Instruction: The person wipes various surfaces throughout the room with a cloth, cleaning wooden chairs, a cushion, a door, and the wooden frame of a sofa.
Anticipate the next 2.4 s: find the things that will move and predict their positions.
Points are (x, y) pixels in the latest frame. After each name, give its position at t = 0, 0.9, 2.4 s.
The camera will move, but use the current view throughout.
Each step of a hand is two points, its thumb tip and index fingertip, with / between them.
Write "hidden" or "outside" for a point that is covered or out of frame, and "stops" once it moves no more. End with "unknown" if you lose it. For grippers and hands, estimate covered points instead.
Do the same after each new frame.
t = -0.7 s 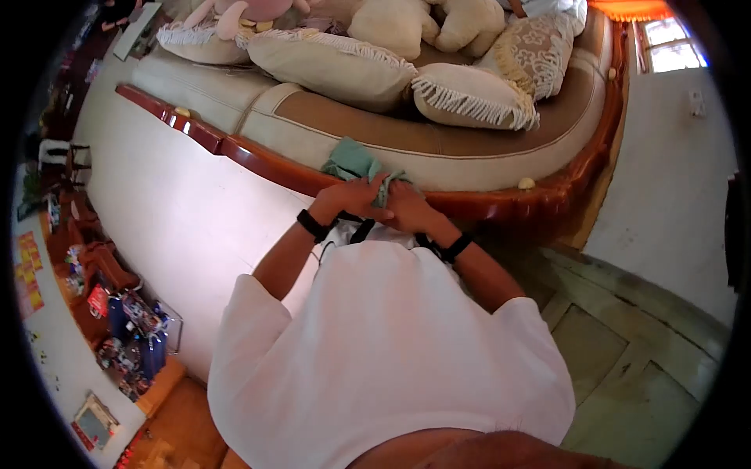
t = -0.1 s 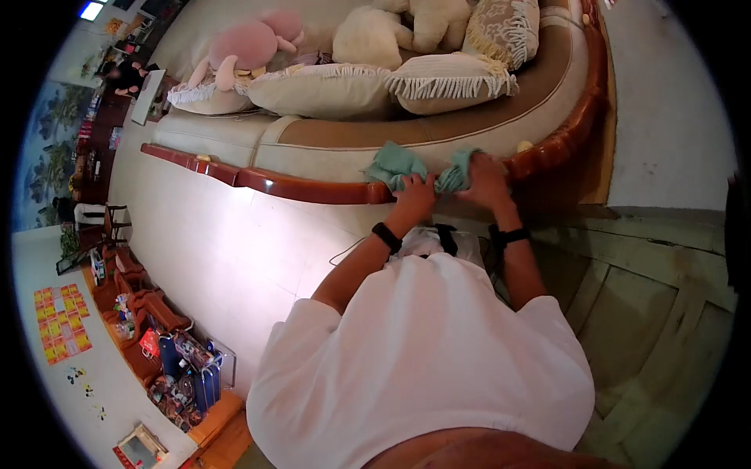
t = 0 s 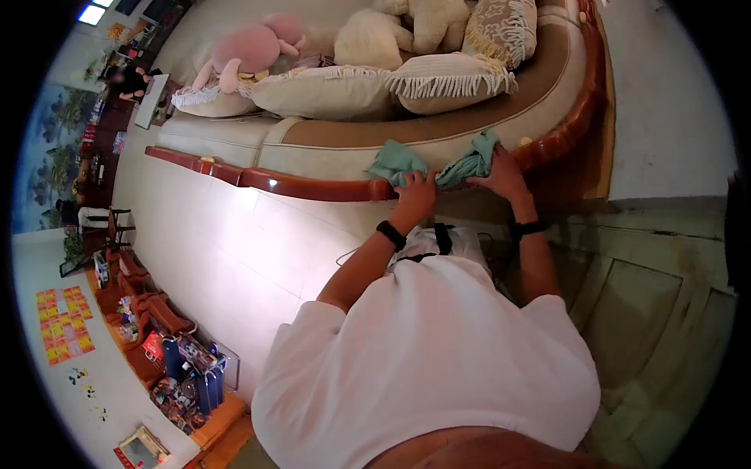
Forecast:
green cloth: (434, 169) (473, 183) (523, 153)
left hand: (434, 194)/(429, 173) (445, 216)/(438, 187) (512, 211)/(520, 176)
right hand: (470, 181)/(485, 152) (504, 189)/(517, 173) (531, 146)/(546, 134)

